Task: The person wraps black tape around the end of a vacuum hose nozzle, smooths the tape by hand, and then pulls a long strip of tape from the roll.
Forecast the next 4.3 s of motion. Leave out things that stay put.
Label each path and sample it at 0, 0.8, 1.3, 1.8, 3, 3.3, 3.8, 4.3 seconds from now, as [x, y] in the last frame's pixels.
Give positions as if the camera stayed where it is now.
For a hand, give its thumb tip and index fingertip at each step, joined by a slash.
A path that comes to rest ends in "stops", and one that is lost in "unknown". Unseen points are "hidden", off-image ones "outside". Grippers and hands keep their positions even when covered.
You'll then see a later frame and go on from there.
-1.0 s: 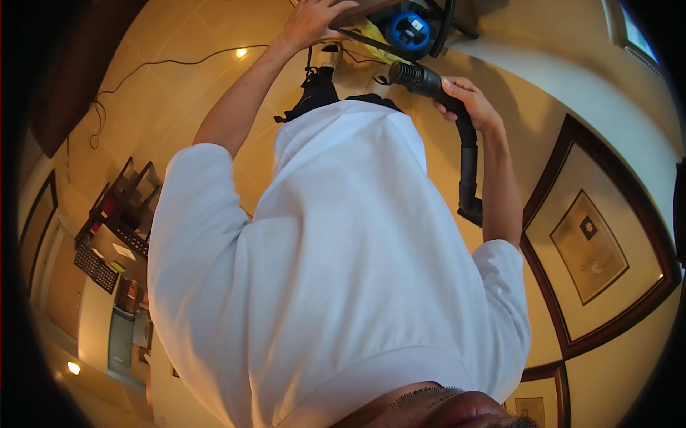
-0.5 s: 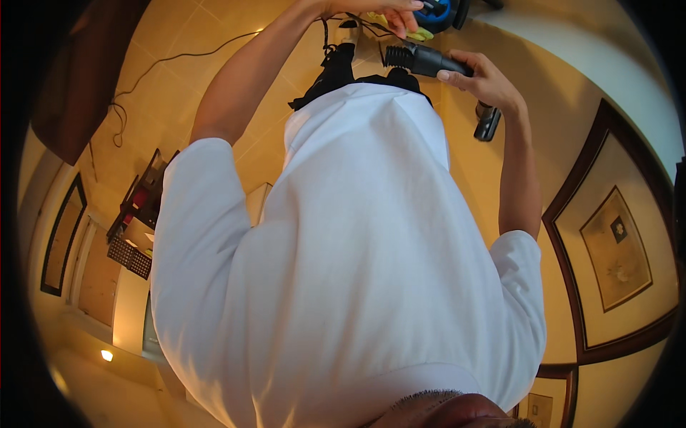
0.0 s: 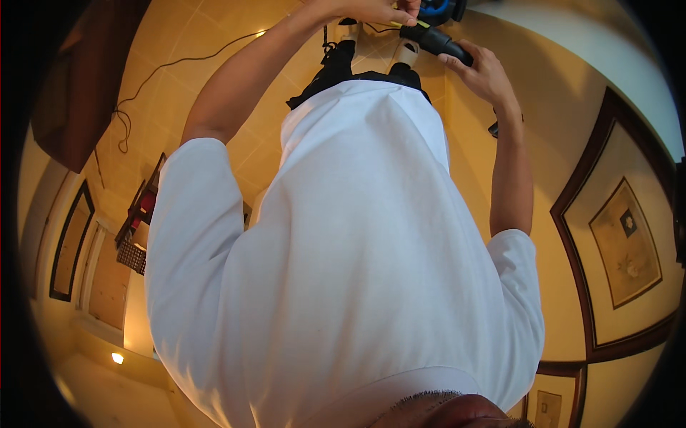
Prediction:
black vacuum hose handle with nozzle: [472, 64] [506, 80] [496, 39] [506, 58] [499, 51] [507, 64] [502, 70] [508, 121]
black tape strip: [382, 29] hidden hidden hidden [422, 49] [454, 19] [463, 13] outside
left hand: [415, 21]/[408, 17] [410, 31]/[412, 19] outside outside [494, 60]/[476, 53] [467, 21]/[467, 34] [479, 23]/[476, 10] outside
right hand: [438, 56]/[452, 53] [512, 32]/[503, 36] [514, 22]/[508, 12] [519, 1]/[503, 6] [502, 59]/[502, 32] [493, 58]/[502, 44] [506, 38]/[501, 29] [527, 66]/[492, 58]

